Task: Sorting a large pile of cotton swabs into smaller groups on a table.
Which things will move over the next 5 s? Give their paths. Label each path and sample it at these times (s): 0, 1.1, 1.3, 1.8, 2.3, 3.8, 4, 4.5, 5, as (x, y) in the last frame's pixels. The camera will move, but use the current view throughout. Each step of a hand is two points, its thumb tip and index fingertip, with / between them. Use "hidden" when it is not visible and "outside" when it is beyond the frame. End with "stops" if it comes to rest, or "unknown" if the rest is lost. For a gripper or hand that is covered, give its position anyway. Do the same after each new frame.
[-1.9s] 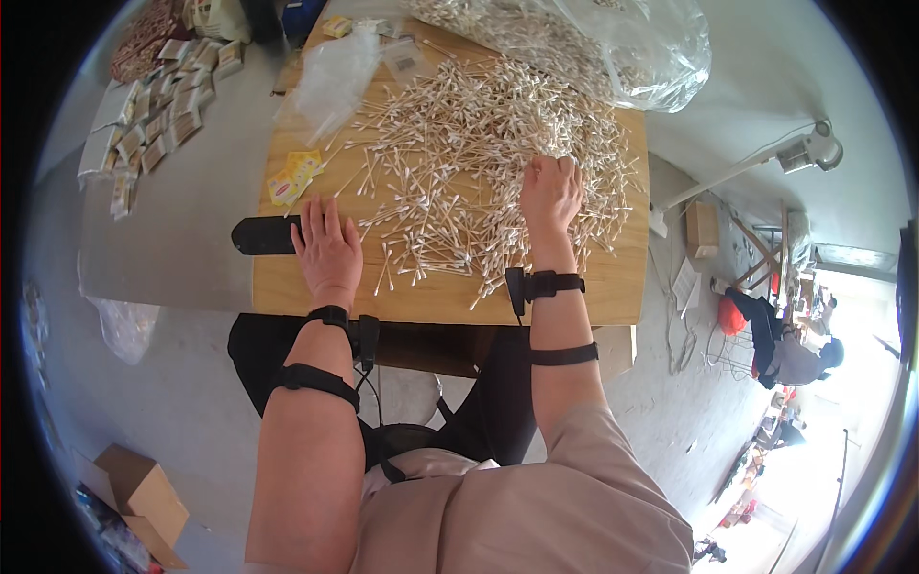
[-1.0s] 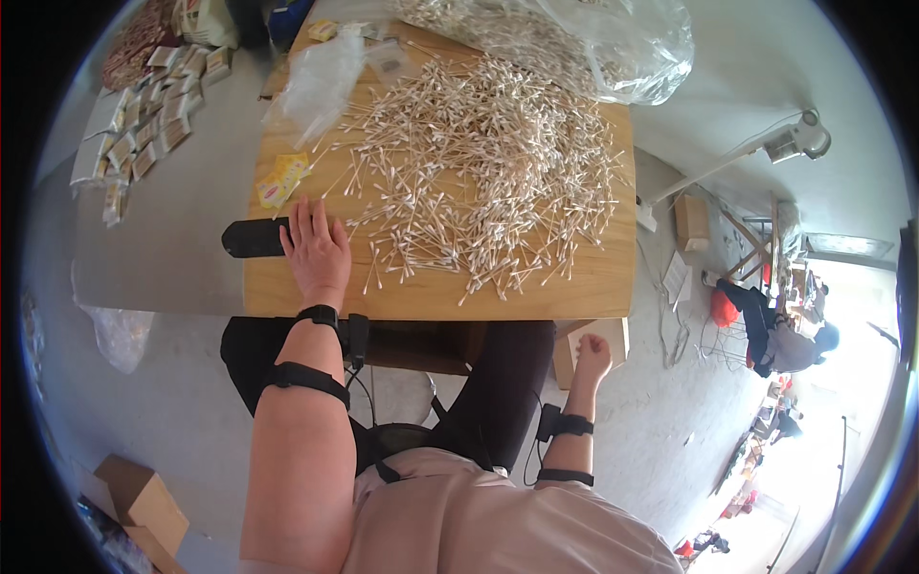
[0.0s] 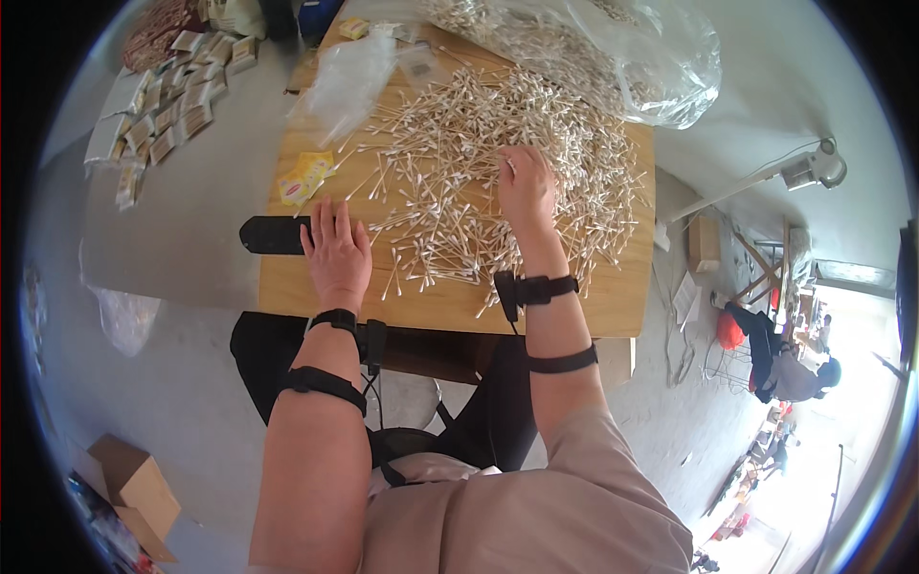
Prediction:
small bunch of cotton swabs: hidden hidden hidden hidden (459, 211) (466, 185) (460, 159) (510, 170) (494, 172)
right hand: (504, 162)/(503, 152) (473, 182)/(467, 170) (464, 150)/(457, 129) (470, 160)/(473, 148) (458, 210)/(459, 206) (470, 184)/(471, 186) (454, 165)/(460, 162) (513, 177)/(519, 182) (490, 171)/(488, 173)

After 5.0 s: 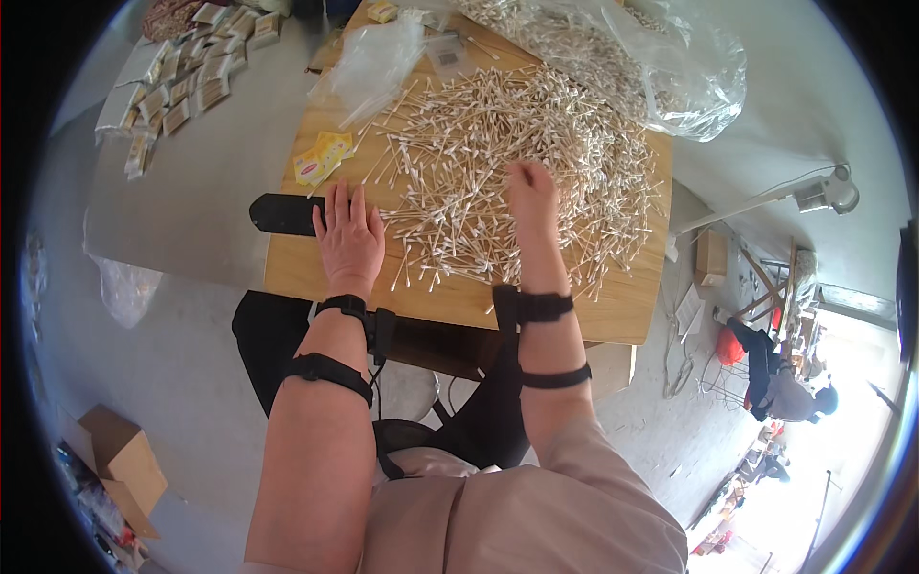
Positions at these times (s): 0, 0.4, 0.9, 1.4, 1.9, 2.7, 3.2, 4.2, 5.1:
small bunch of cotton swabs: (514, 169) (509, 158) (503, 145) (497, 134) (514, 152) (542, 153) (573, 144) hidden (530, 167)
right hand: (511, 168)/(508, 169) (479, 159)/(470, 149) (487, 157)/(479, 139) (492, 142)/(498, 133) (506, 153)/(514, 148) (538, 163)/(541, 146) (562, 157)/(568, 137) (477, 154)/(477, 147) (537, 166)/(528, 166)

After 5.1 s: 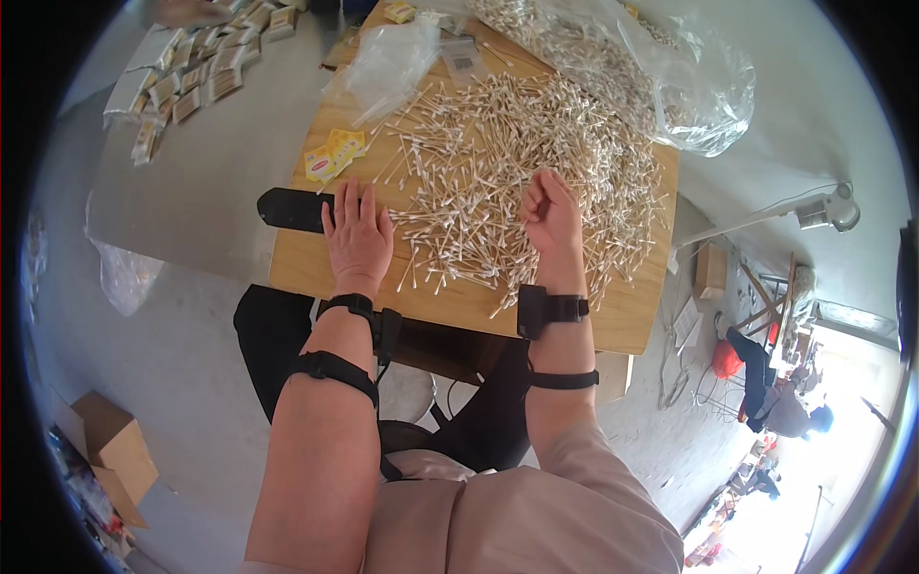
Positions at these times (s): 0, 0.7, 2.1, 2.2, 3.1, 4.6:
small bunch of cotton swabs: (540, 175) (507, 142) (436, 230) (440, 174) (498, 140) (468, 159)
right hand: (548, 175)/(538, 174) (504, 151)/(504, 151) (441, 233)/(437, 228) (445, 178)/(443, 176) (494, 137)/(494, 136) (462, 167)/(463, 169)

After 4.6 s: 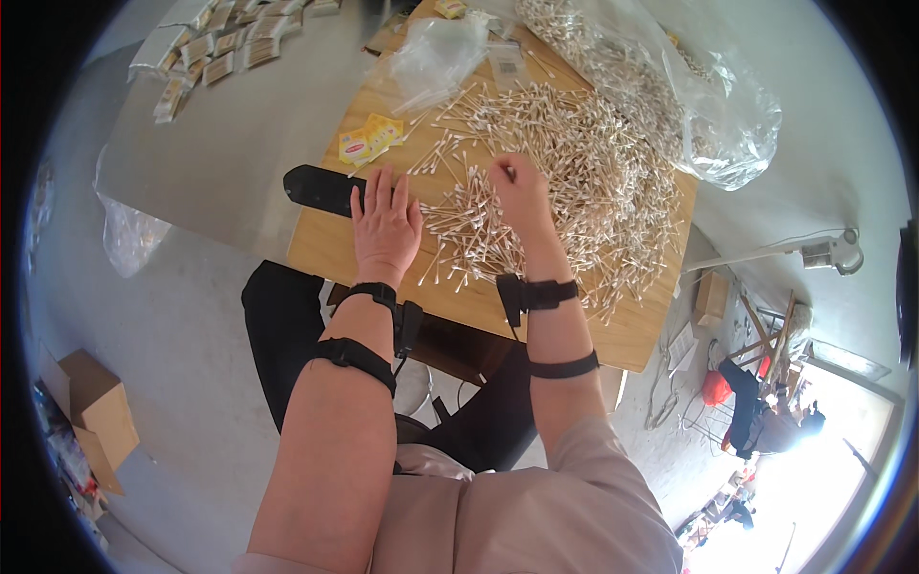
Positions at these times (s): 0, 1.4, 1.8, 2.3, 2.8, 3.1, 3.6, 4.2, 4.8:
right hand: (493, 170)/(494, 172) (557, 245)/(577, 227) (570, 188)/(603, 154) (616, 166)/(621, 162) (635, 221)/(637, 216) (633, 238)/(651, 232) (641, 248)/(638, 242) (650, 258)/(645, 255) (646, 257)/(641, 256)

